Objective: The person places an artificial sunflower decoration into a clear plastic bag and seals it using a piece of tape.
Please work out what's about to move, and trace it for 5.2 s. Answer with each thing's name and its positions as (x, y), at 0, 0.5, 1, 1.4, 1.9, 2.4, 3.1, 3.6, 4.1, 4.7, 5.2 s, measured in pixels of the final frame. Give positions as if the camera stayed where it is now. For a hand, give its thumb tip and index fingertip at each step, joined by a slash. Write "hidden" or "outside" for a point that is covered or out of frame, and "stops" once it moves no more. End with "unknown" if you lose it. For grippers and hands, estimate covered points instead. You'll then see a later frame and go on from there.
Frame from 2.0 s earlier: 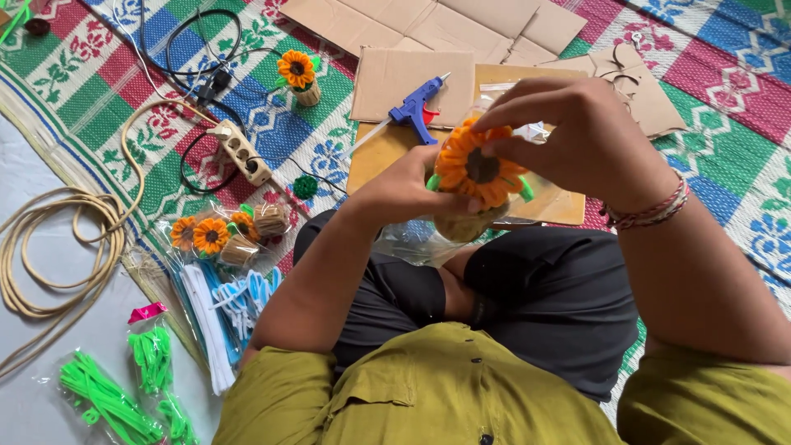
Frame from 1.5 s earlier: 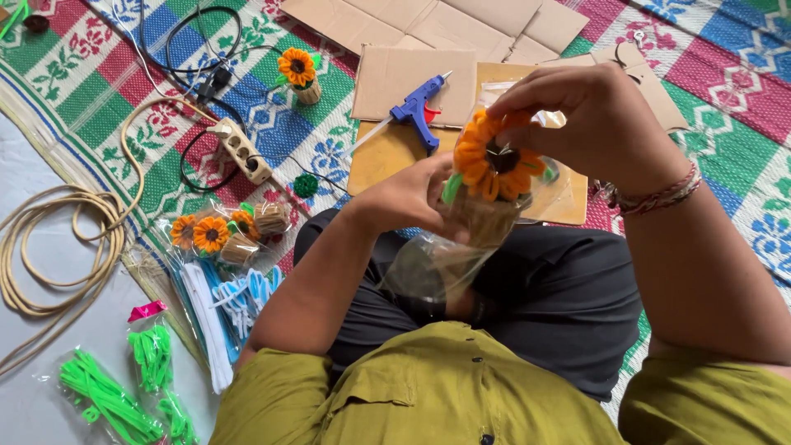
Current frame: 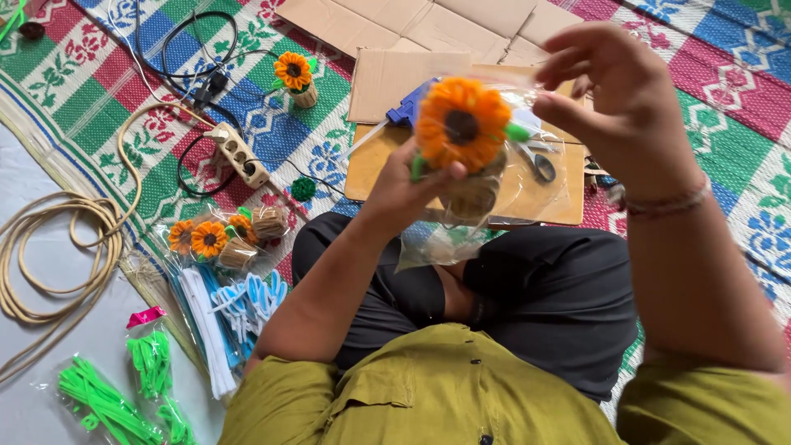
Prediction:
orange artificial sunflower in pot: (463, 146) (475, 124) (465, 129) (477, 132) (478, 156) (476, 175) (477, 180) (484, 155) (492, 127) (480, 136) (484, 140)
clear plastic bag: (460, 185) (471, 158) (469, 165) (478, 172) (475, 185) (473, 190) (469, 202) (479, 168) (485, 134) (476, 151) (479, 156)
left hand: (462, 173)/(462, 148) (491, 209)/(467, 121) (479, 205)/(469, 129) (457, 146)/(462, 122) (447, 135)/(450, 107) (454, 132)/(456, 149) (475, 141)/(467, 138) (461, 166)/(448, 72) (477, 182)/(468, 134) (475, 179)/(478, 140) (482, 187)/(479, 133)
right hand: (535, 110)/(549, 48) (496, 167)/(497, 172) (487, 186)/(490, 187) (508, 171)/(506, 160) (507, 167)/(505, 169) (495, 160)/(505, 154) (513, 143)/(510, 148) (502, 98)/(507, 99) (506, 57)/(507, 58) (495, 96)/(490, 81) (489, 126)/(489, 92)

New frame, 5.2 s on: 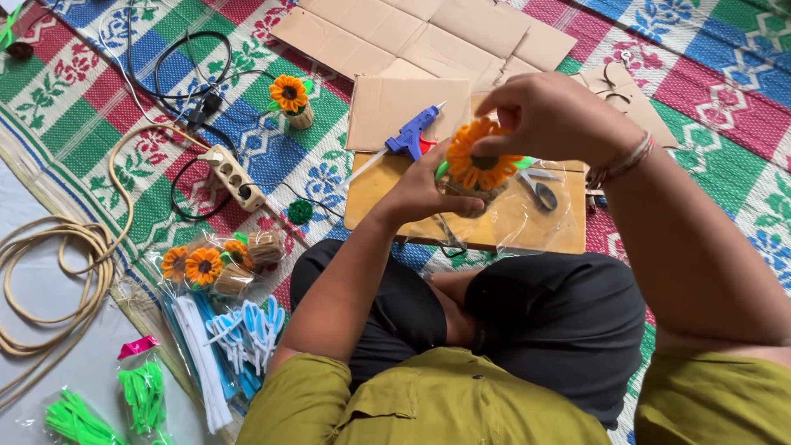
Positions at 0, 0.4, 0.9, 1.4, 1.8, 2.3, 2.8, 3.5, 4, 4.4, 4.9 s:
orange artificial sunflower in pot: (480, 163) (481, 168) (481, 176) (474, 196) (486, 129) (466, 138) (488, 130) (478, 127) (471, 133) (474, 131) (479, 129)
clear plastic bag: (475, 179) (476, 184) (475, 186) (465, 206) (466, 131) (446, 121) (471, 116) (470, 114) (459, 119) (469, 116) (474, 113)
left hand: (479, 210)/(475, 155) (484, 216)/(482, 161) (481, 215)/(479, 144) (481, 208)/(483, 127) (353, 152)/(426, 120) (453, 133)/(446, 119) (457, 158)/(456, 156) (460, 164)/(462, 187) (465, 189)/(458, 192) (449, 172)/(447, 170) (464, 198)/(466, 193)
right hand: (485, 150)/(484, 116) (476, 169)/(491, 147) (479, 183)/(490, 167) (486, 187)/(490, 181) (517, 111)/(500, 104) (519, 149)/(484, 128) (529, 157)/(509, 126) (509, 164)/(497, 137) (493, 175)/(493, 143) (486, 180)/(490, 146) (500, 169)/(496, 136)

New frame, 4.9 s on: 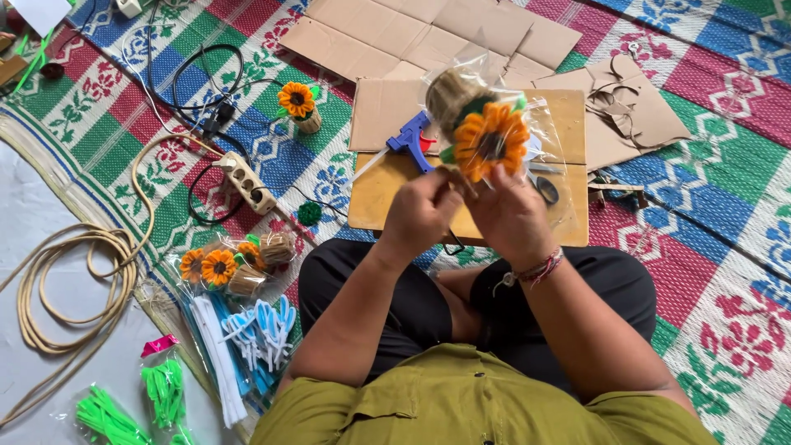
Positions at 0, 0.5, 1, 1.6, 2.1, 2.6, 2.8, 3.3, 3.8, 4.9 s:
orange artificial sunflower in pot: (476, 127) (462, 153) (469, 156) (474, 170) (481, 173) (494, 197) (497, 196) (494, 183) (472, 179) (475, 185)
clear plastic bag: (470, 111) (447, 133) (456, 140) (461, 161) (475, 173) (491, 197) (493, 194) (492, 183) (475, 167) (476, 171)
left hand: (464, 196)/(467, 191) (441, 146)/(444, 124) (461, 170)/(451, 149) (423, 172)/(419, 137) (445, 192)/(440, 160) (457, 220)/(450, 196) (469, 187)/(488, 164) (486, 215)/(490, 151) (459, 201)/(466, 170) (468, 187)/(480, 150)
right hand: (498, 165)/(493, 133) (505, 191)/(483, 158) (510, 185)/(486, 161) (517, 182)/(500, 161) (519, 143)/(521, 125) (512, 129)/(511, 132) (494, 133)/(500, 132) (484, 101)/(489, 94) (521, 131)/(512, 60) (500, 149)/(472, 135)

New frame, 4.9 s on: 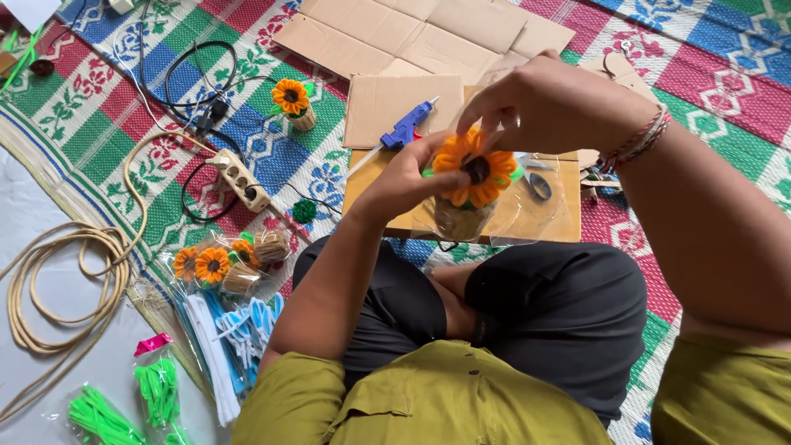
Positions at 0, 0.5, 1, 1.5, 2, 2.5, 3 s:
orange artificial sunflower in pot: (471, 182) (468, 187) (454, 160) (455, 168) (453, 171) (444, 168) (452, 169)
clear plastic bag: (472, 167) (470, 166) (460, 138) (455, 144) (452, 146) (443, 150) (451, 169)
left hand: (464, 183)/(476, 147) (464, 149)/(484, 141) (421, 115)/(443, 109) (431, 125)/(429, 125) (408, 111)/(420, 125) (402, 121)/(393, 108) (433, 151)/(423, 147)
right hand: (496, 145)/(468, 131) (490, 141)/(496, 132) (469, 146)/(470, 111) (476, 137)/(486, 138) (479, 124)/(487, 123) (479, 135)/(480, 122) (478, 145)/(484, 135)

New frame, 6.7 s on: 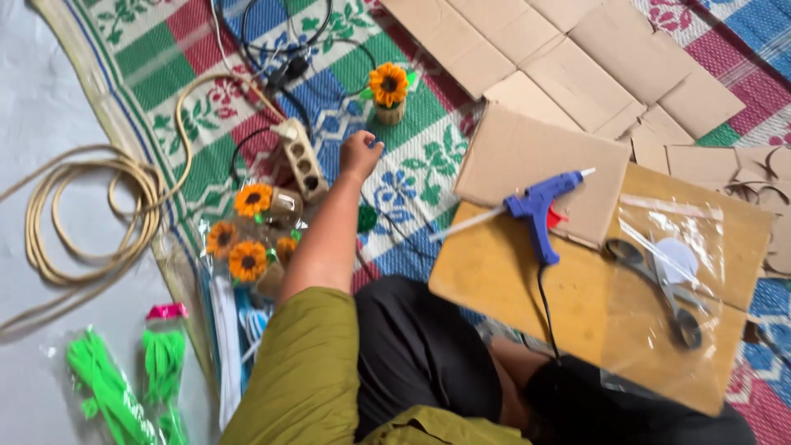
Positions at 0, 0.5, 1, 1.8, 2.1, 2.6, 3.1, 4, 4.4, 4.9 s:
orange artificial sunflower in pot: (389, 93) (392, 81) (453, 12) (602, 215) (618, 237) (648, 273) stops
clear plastic bag: (665, 290) (665, 290) (665, 290) (670, 265) (740, 288) (590, 373) (582, 358) (546, 356) (563, 339) (577, 300)
left hand: (383, 148)/(373, 142) (405, 113)/(379, 95) (457, 73)/(433, 37) (588, 246)/(551, 212) (588, 247)/(543, 176) (571, 239)/(581, 238) (603, 311)/(585, 287) (545, 332)/(549, 285) (489, 288)/(494, 273) (484, 291)/(486, 271)

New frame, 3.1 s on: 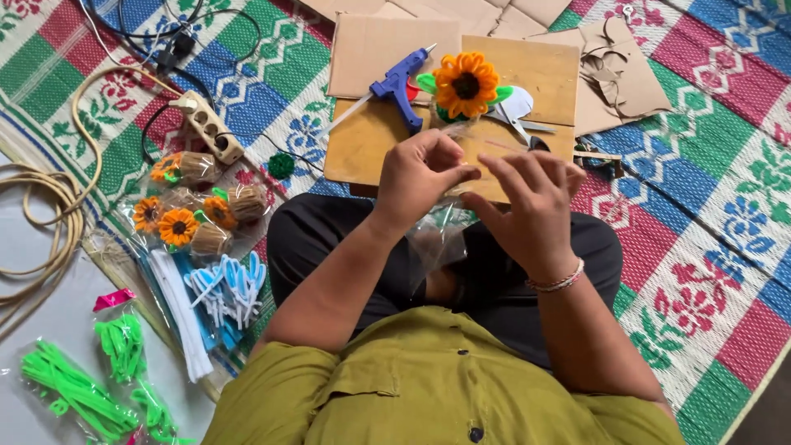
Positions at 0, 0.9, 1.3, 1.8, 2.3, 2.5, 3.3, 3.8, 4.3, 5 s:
clear plastic bag: (447, 204) (431, 221) (439, 200) (450, 168) (453, 164) (452, 164) (444, 179) (438, 239) (432, 230) (415, 233)
left hand: (479, 176)/(461, 159) (442, 213)/(439, 173) (388, 192)/(391, 177) (386, 196)/(385, 179) (381, 200)/(380, 175) (377, 203)/(378, 175) (373, 236)/(362, 152) (426, 299)/(474, 192) (414, 258)/(459, 184) (405, 261)/(446, 200)
right hand: (458, 192)/(478, 155) (482, 204)/(484, 196) (525, 179)/(525, 183) (520, 184)/(491, 161) (527, 185)/(491, 132) (530, 189)/(492, 133) (497, 230)/(461, 167) (494, 290)/(448, 249) (514, 289)/(429, 253) (525, 286)/(437, 236)

